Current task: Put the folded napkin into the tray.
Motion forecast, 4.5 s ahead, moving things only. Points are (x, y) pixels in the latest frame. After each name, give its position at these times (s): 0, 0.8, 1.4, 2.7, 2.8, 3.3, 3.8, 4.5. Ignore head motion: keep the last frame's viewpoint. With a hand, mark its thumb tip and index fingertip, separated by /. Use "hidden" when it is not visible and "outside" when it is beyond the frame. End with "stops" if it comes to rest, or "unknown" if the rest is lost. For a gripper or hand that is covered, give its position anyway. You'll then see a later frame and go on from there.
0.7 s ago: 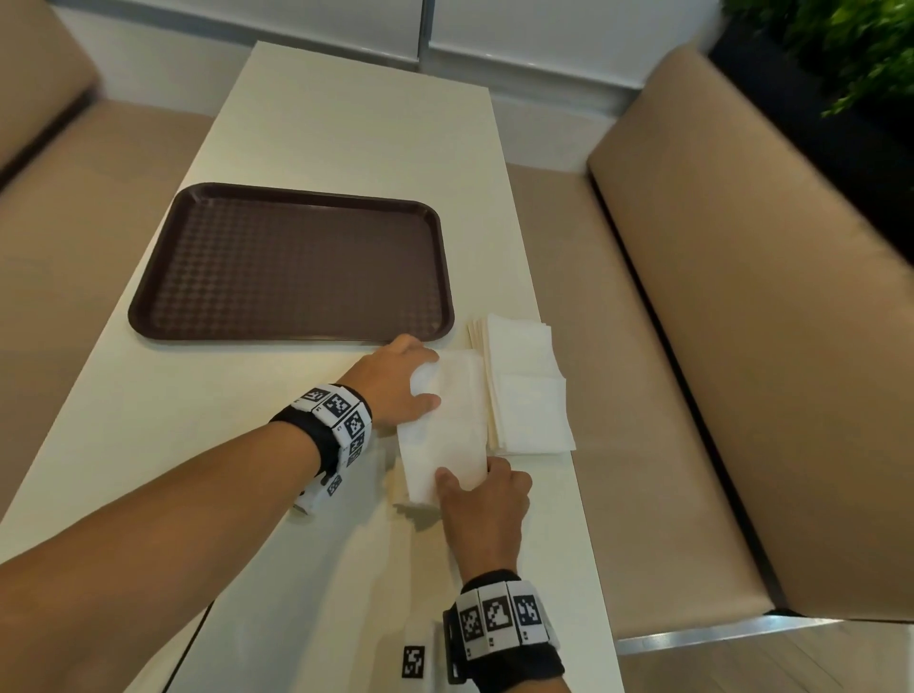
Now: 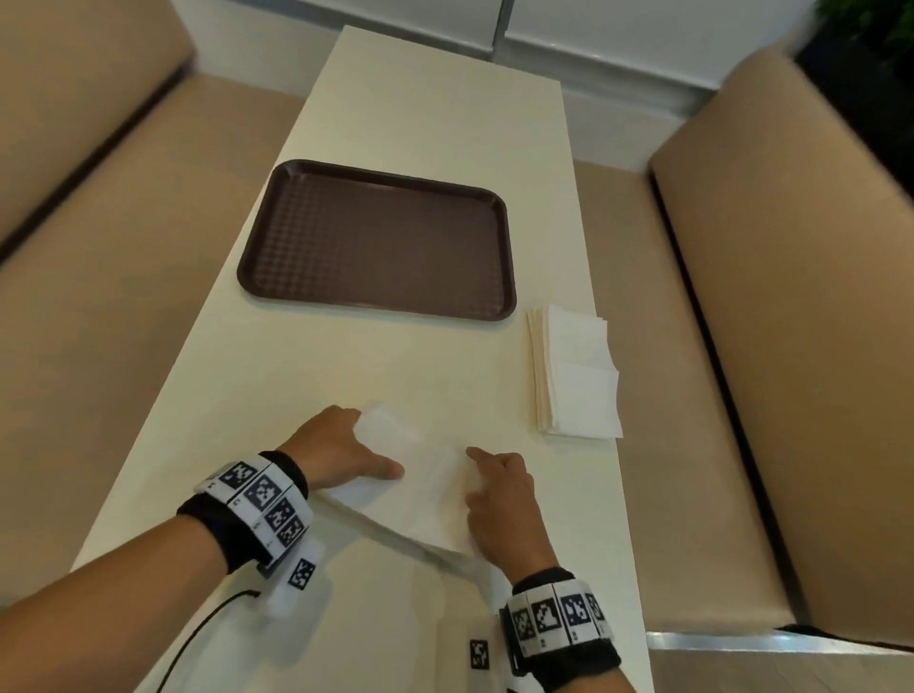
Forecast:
stack of white napkins: (411, 486) (383, 494) (391, 389) (417, 326) (414, 322) (403, 311) (398, 308) (395, 276)
left hand: (404, 469)/(388, 445) (339, 481)/(354, 437) (348, 355)/(340, 345) (332, 267)/(374, 312) (335, 272)/(382, 318) (332, 290)/(390, 328) (350, 287)/(363, 298) (349, 277)/(334, 249)
right hand: (480, 496)/(468, 446) (431, 519)/(418, 484) (429, 408)/(435, 389) (461, 335)/(452, 325) (457, 330)/(448, 321) (442, 315)/(431, 312) (445, 310)/(437, 312) (449, 293)/(454, 290)

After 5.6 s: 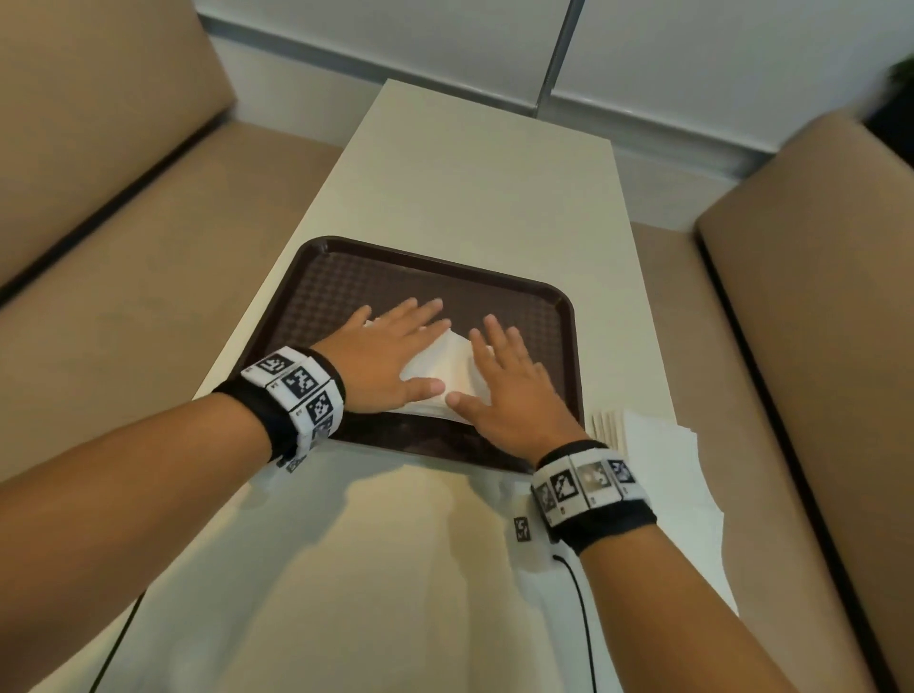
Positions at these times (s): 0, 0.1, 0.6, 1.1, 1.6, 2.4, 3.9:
stack of white napkins: (671, 493) (671, 493) (671, 493) (661, 499) (698, 523) (511, 403) (436, 357)
left hand: (442, 386)/(448, 320) (430, 387)/(443, 347) (487, 384)/(487, 343) (665, 504)/(619, 484) (693, 521)/(665, 509) (499, 369)/(486, 353) (415, 360)/(418, 311)
right hand: (449, 392)/(475, 329) (447, 395)/(454, 348) (557, 394)/(572, 355) (686, 498)/(674, 511) (710, 537)/(703, 544) (566, 435)/(547, 428) (454, 358)/(470, 319)

